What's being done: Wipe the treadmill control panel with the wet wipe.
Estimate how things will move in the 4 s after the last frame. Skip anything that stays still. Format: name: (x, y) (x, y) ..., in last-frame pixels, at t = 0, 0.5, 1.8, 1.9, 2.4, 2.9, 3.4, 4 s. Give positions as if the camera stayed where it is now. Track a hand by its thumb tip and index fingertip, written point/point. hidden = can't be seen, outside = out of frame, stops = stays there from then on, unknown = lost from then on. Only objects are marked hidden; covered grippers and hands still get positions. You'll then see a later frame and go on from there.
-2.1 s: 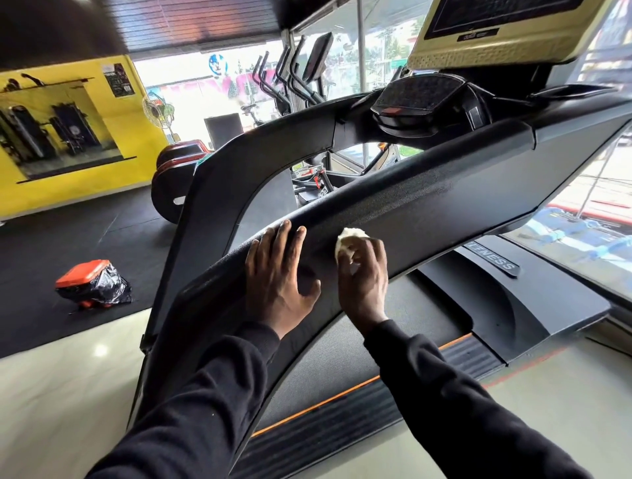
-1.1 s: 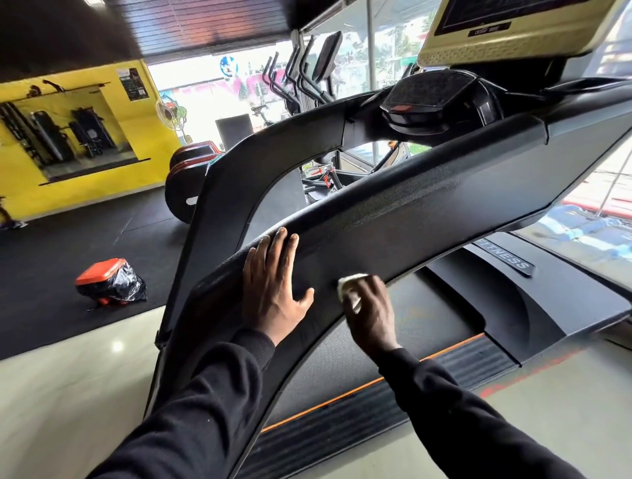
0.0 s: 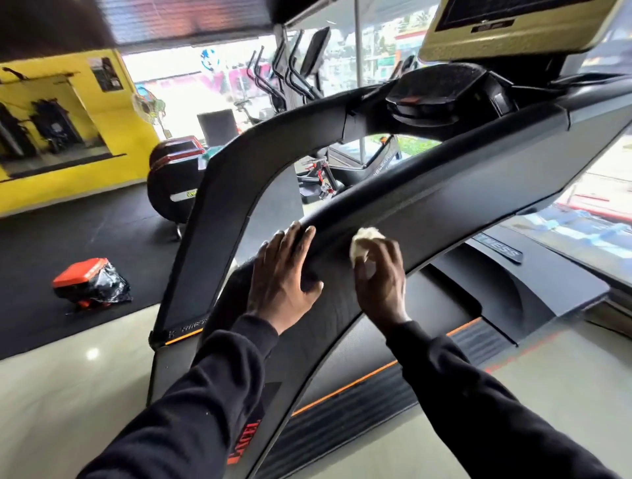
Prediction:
crumpled white wet wipe: (364, 240) (342, 258) (371, 283) (353, 287) (339, 271) (338, 266) (310, 281) (287, 297)
left hand: (315, 285)/(307, 229) (300, 276)/(303, 236) (318, 288)/(303, 234) (314, 282)/(303, 234) (288, 273)/(292, 242) (265, 288)/(278, 252) (262, 297)/(272, 256) (253, 305)/(261, 264)
right hand: (359, 257)/(358, 243) (332, 278)/(336, 261) (355, 300)/(357, 286) (345, 302)/(348, 288) (330, 287)/(334, 267) (329, 283)/(337, 261) (299, 292)/(304, 279) (279, 304)/(284, 291)

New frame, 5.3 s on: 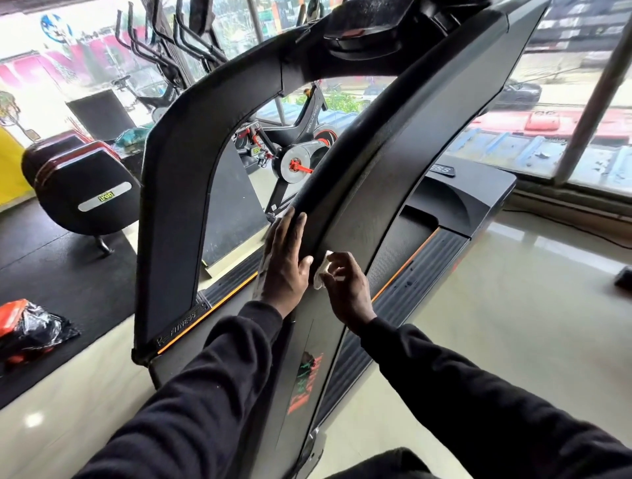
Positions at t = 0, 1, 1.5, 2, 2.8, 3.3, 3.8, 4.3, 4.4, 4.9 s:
crumpled white wet wipe: (324, 268) (309, 306) (315, 290) (334, 282) (353, 282) (358, 277) (354, 250) (359, 246) (359, 248) (368, 249)
left hand: (305, 259)/(297, 214) (291, 296)/(287, 245) (306, 294)/(291, 240) (327, 277)/(314, 213) (331, 269)/(315, 213) (330, 268)/(314, 214) (337, 260)/(331, 200) (340, 253)/(333, 199) (340, 254)/(332, 200) (340, 250)/(333, 190)
right hand: (324, 276)/(323, 263) (300, 308)/(306, 303) (301, 309)/(309, 300) (321, 306)/(330, 284) (335, 303)/(354, 277) (334, 296)/(354, 266) (336, 285)/(351, 248) (338, 276)/(356, 244) (337, 276)/(356, 246) (349, 273)/(367, 247)

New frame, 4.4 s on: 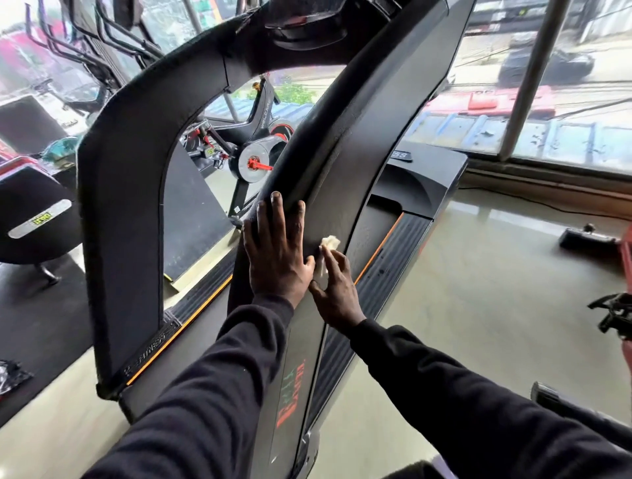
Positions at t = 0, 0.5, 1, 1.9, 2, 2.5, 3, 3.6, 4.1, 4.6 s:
crumpled white wet wipe: (328, 247) (337, 246) (339, 233) (348, 235) (344, 228) (353, 208) (340, 273) (347, 281) (347, 268) (362, 225)
left hand: (308, 256)/(293, 202) (308, 252)/(293, 190) (313, 243)/(295, 189) (322, 237)/(305, 180) (322, 236)/(305, 180) (321, 233)/(304, 180) (322, 233)/(305, 179) (325, 232)/(304, 180) (325, 227)/(304, 181) (336, 201)/(310, 149)
right hand: (309, 279)/(325, 244) (321, 274)/(336, 244) (323, 266)/(332, 234) (336, 264)/(341, 233) (337, 261)/(341, 228) (345, 247)/(351, 213) (335, 283)/(333, 276) (349, 283)/(349, 282) (339, 286)/(328, 269) (358, 248)/(349, 235)

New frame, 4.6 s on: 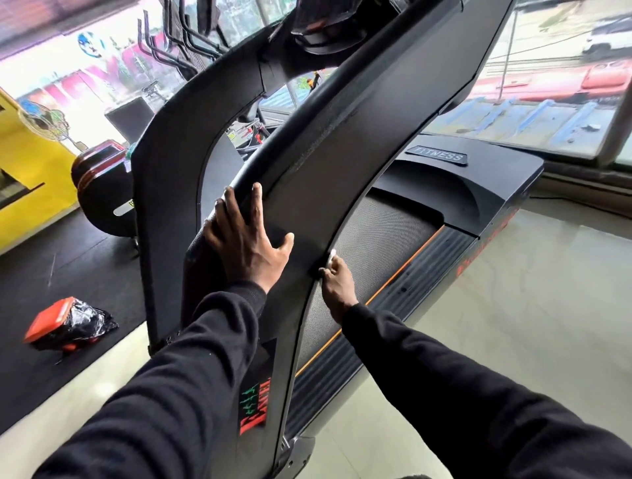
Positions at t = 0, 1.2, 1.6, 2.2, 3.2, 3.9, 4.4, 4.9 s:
crumpled white wet wipe: (331, 258) (361, 203) (370, 184) (368, 195) (415, 141) (437, 116) (451, 99) (481, 78)
left hand: (287, 237)/(253, 186) (317, 176)/(285, 132) (336, 162)/(308, 108) (363, 135)/(335, 81) (399, 99)/(363, 48) (428, 71)/(398, 17) (441, 55)/(413, 3) (464, 29)/outside
right hand: (323, 281)/(313, 267) (339, 221)/(338, 204) (352, 207)/(350, 188) (356, 211)/(350, 196) (391, 159)/(393, 143) (429, 131)/(422, 129) (449, 106)/(446, 106) (473, 89)/(471, 85)

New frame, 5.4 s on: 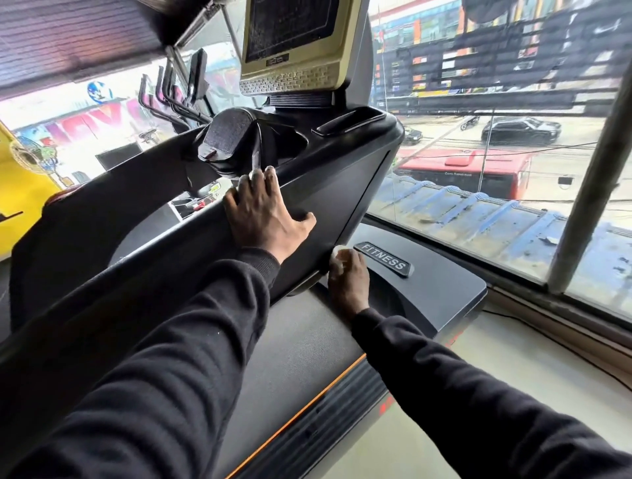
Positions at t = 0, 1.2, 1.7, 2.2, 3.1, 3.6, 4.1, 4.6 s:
crumpled white wet wipe: (339, 254) (401, 138) (344, 168) (212, 288) outside outside hidden outside
left hand: (307, 213)/(266, 171) (355, 171)/(310, 144) (325, 188)/(313, 176) (190, 312)/(195, 312) outside unknown
right hand: (337, 260)/(335, 263) (389, 163)/(395, 146) (351, 188)/(341, 173) (220, 293)/(213, 288) outside outside unknown

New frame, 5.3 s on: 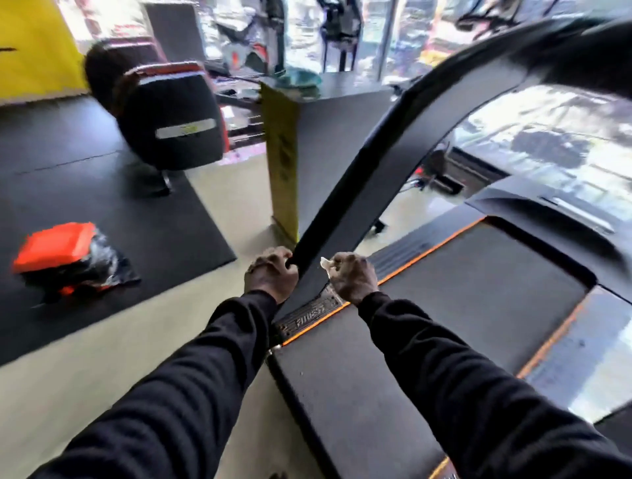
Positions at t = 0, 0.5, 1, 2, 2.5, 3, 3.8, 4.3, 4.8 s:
crumpled white wet wipe: (328, 265) (444, 207) (619, 108) outside outside outside outside outside outside
left hand: (292, 261)/(291, 253) (411, 195)/(412, 188) (577, 103)/(577, 100) outside outside outside outside outside outside
right hand: (333, 263)/(336, 270) (447, 207)/(447, 219) outside/(624, 116) outside outside outside outside outside outside

